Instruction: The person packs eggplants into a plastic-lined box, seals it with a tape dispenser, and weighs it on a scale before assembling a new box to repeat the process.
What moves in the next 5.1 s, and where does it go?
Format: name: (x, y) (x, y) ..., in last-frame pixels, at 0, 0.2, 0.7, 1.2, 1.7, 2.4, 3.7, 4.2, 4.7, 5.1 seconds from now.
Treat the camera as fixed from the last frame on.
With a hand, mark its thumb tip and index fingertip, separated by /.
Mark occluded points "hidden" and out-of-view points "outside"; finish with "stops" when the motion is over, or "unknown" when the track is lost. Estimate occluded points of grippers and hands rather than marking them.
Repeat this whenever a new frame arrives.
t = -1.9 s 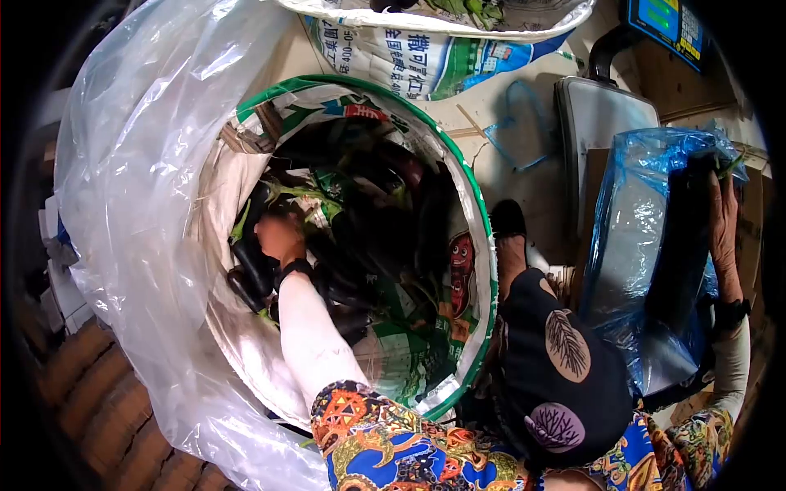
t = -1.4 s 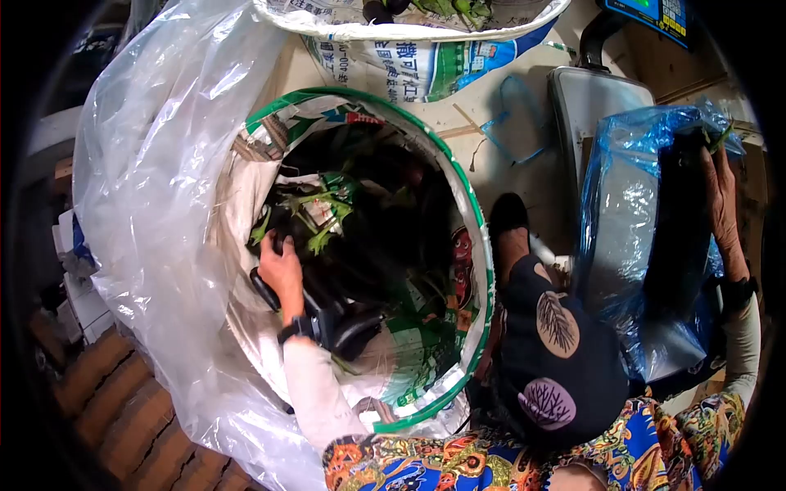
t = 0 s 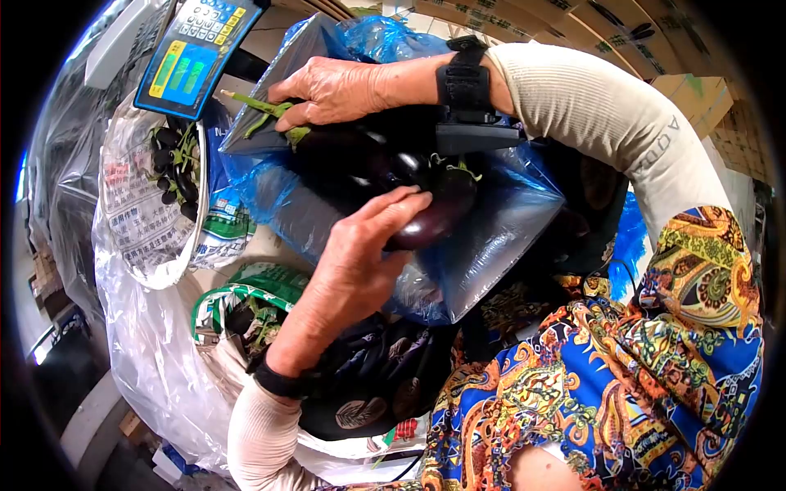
plump purple eggplant: (432, 209) (432, 243) (440, 220) (442, 220) (447, 217) (449, 212) hidden hidden hidden hidden
long purple eggplant with green stem: (350, 157) (348, 160) (338, 159) (338, 161) (341, 158) (337, 164) (398, 216) (400, 220) (387, 227) (387, 227)
glossy dark eggplant with curved stem: (391, 133) (394, 134) (388, 136) (389, 139) (392, 130) (391, 142) (461, 180) (425, 190) (417, 197) (417, 197)
left hand: (401, 255)/(428, 196) (387, 306)/(417, 241) (419, 253)/(445, 213) (421, 248)/(423, 202) (427, 250)/(435, 210) (418, 218)/(427, 204) (377, 174)/(353, 165) (352, 163)/(349, 156) (228, 267)/(227, 248) (317, 398)/(316, 396)
right hand: (277, 125)/(273, 107) (279, 129)/(272, 109) (275, 129)/(269, 109) (273, 133)/(267, 112) (274, 130)/(268, 109) (276, 140)/(269, 119) (380, 139)/(361, 99) (380, 162)/(375, 131) (384, 171)/(372, 130) (398, 168)/(392, 117)

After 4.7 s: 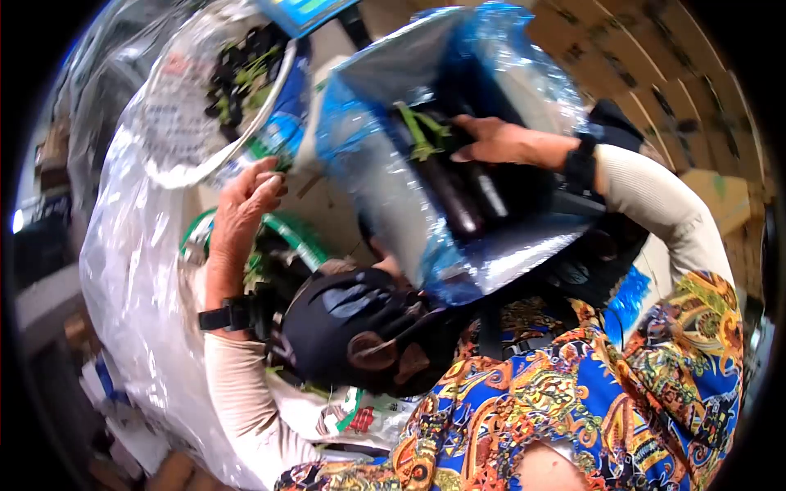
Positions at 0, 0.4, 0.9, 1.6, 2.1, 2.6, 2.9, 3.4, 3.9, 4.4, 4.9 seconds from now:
long dark eggplant: hidden (248, 337) (248, 337) (248, 337) (248, 337) (248, 337) (241, 335) (234, 308) (209, 294) (438, 107) (508, 131)
left hand: (274, 176)/(278, 161) (278, 366)/(279, 364) (337, 356)/(319, 344) (275, 343)/(282, 333) (299, 345)/(286, 350) (284, 334)/(282, 355) (248, 329)/(229, 326) (243, 309)/(236, 301) (152, 346)/(154, 336) (299, 40)/(305, 37) (434, 58)/(441, 66)
right hand: (455, 158)/(454, 122) (472, 158)/(478, 117) (480, 143)/(489, 103) (487, 136)/(504, 97) (483, 138)/(501, 97) (475, 142)/(495, 102) (483, 142)/(495, 101) (470, 152)/(479, 120) (493, 148)/(505, 121) (475, 76)/(479, 123) (494, 61)/(458, 93)

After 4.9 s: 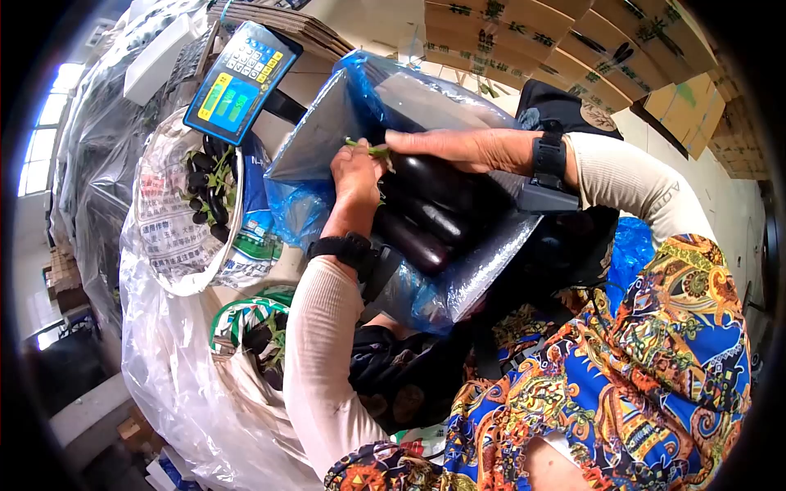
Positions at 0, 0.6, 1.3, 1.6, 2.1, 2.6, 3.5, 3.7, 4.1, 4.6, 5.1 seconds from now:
long dark eggplant: (440, 182) (458, 192) (412, 198) (412, 198) (412, 198) (412, 198) (452, 201) (441, 198) (418, 205) (397, 193) (345, 212)
left hand: (360, 136)/(369, 140) (395, 177)/(387, 158) (404, 313)/(407, 263) (387, 304)/(390, 251) (359, 297)/(365, 246) (350, 249)/(358, 237) (391, 261)/(399, 243) (384, 260)/(392, 242) (383, 258)/(393, 240) (392, 253)/(390, 213) (422, 271)/(405, 200)
right hand: (393, 138)/(386, 166) (437, 173)/(434, 165) (418, 43)/(417, 43) (404, 60)/(400, 59) (389, 91)/(393, 88) (396, 185)/(383, 172) (409, 184)/(400, 156) (401, 179)/(399, 153) (392, 183)/(402, 167) (378, 136)/(405, 138) (338, 140)/(372, 161)

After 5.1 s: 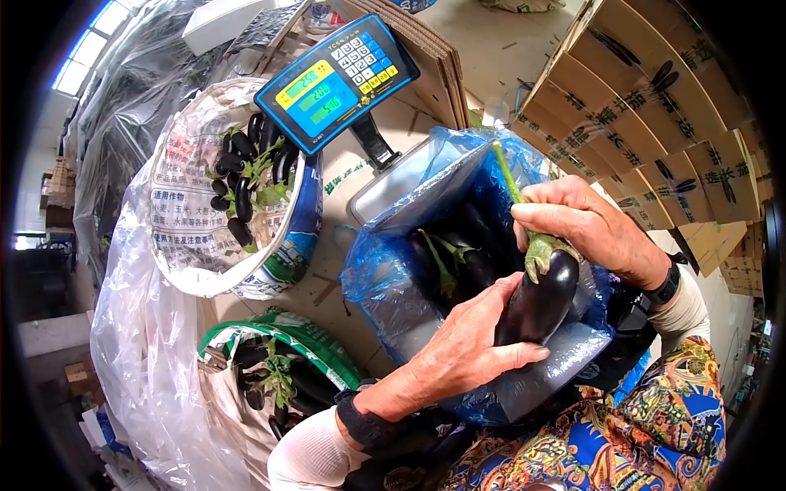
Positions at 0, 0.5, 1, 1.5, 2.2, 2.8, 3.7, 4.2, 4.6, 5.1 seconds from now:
long dark eggplant: (538, 301) (310, 340) (307, 413) (297, 433) (296, 428) (296, 428) hidden hidden hidden hidden
reddish purple eggplant: hidden hidden hidden (311, 437) (314, 433) (313, 439) (297, 415) (281, 437) (541, 380) (536, 293)
left hand: (543, 354)/(521, 280) (298, 364)/(277, 296) (299, 395)/(298, 391) (319, 401)/(320, 394) (315, 416)/(311, 422) (312, 433)/(312, 428) (305, 403)/(295, 410) (244, 435)/(255, 417) (454, 299)/(442, 263) (492, 253)/(464, 224)
right hand: (519, 215)/(532, 245) (501, 217)/(506, 227) (499, 277)/(490, 245) (520, 252)/(507, 241) (526, 249)/(517, 247) (524, 266)/(515, 245) (526, 240)/(521, 229) (525, 231)/(524, 211) (512, 237)/(506, 215) (501, 249)/(494, 224)

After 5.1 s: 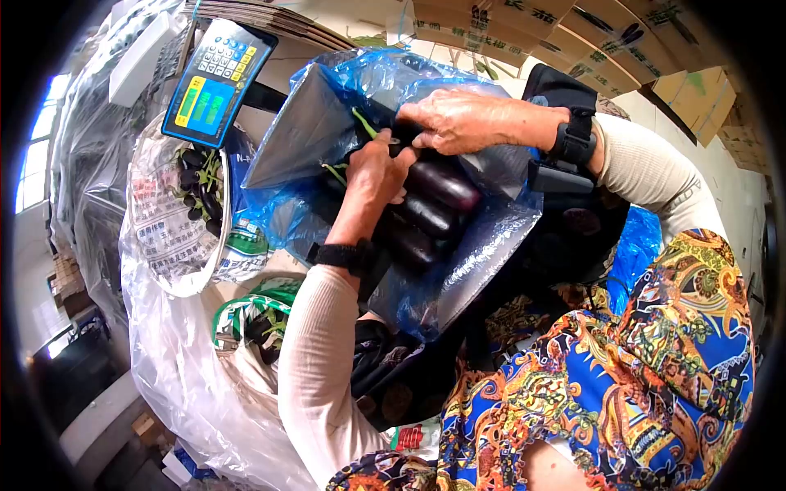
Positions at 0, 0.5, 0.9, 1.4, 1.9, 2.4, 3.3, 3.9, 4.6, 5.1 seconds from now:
long purple eggplant with green stem: (405, 242) (405, 242) (405, 242) (401, 237) (383, 239) (383, 239) (383, 239) hidden hidden hidden
reddish purple eggplant: (440, 184) (375, 183) (375, 183) (375, 183) (375, 183) (375, 183) (375, 183) hidden hidden hidden
blue plastic liner bag: (399, 196) (399, 196) (399, 196) (399, 196) (399, 196) (392, 189) (404, 231) (396, 211) (405, 213) (406, 190)
left hand: (418, 153)/(385, 134) (362, 220)/(356, 201) (395, 244)/(402, 216) (383, 230)/(381, 207) (246, 194)/(243, 193) (278, 214)/(267, 189) (309, 250)/(310, 240) (265, 243)/(270, 250) (402, 248)/(394, 234) (430, 263)/(372, 222)
right hand: (417, 146)/(405, 121) (429, 156)/(423, 135) (458, 211)/(414, 195) (450, 212)/(405, 199) (344, 27)/(339, 26) (302, 31)/(322, 51) (436, 189)/(435, 182) (503, 166)/(484, 139) (428, 203)/(413, 205) (408, 143)/(390, 139)

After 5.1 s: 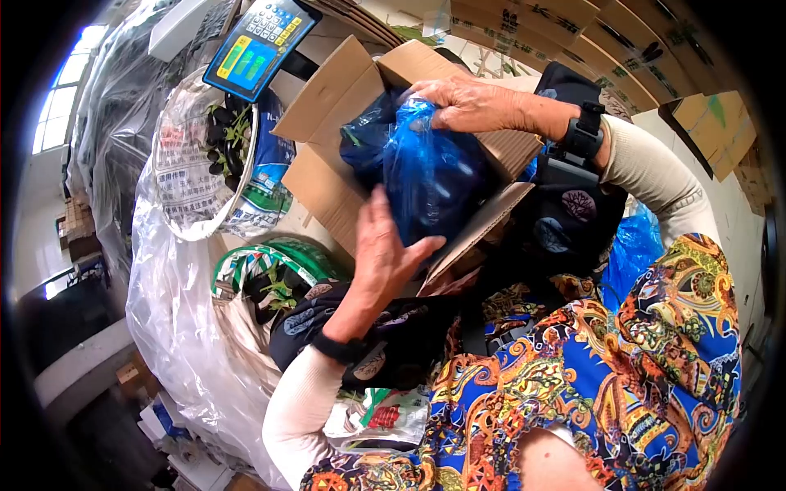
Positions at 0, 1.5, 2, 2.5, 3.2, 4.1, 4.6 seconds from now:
blue plastic liner bag: (420, 166) (413, 170) (419, 171) (417, 171) (414, 174) (422, 177) (401, 152)
left hand: (431, 236)/(383, 188) (385, 192)/(403, 156) (409, 208)/(423, 176) (406, 209)/(423, 192) (351, 173)/(360, 163) (375, 100)/(379, 91) (448, 180)/(444, 162)
right hand: (427, 119)/(411, 114) (462, 191)/(444, 192) (455, 169)/(395, 151) (412, 166)/(398, 166) (457, 174)/(434, 166) (399, 165)/(396, 164) (412, 156)/(402, 148)

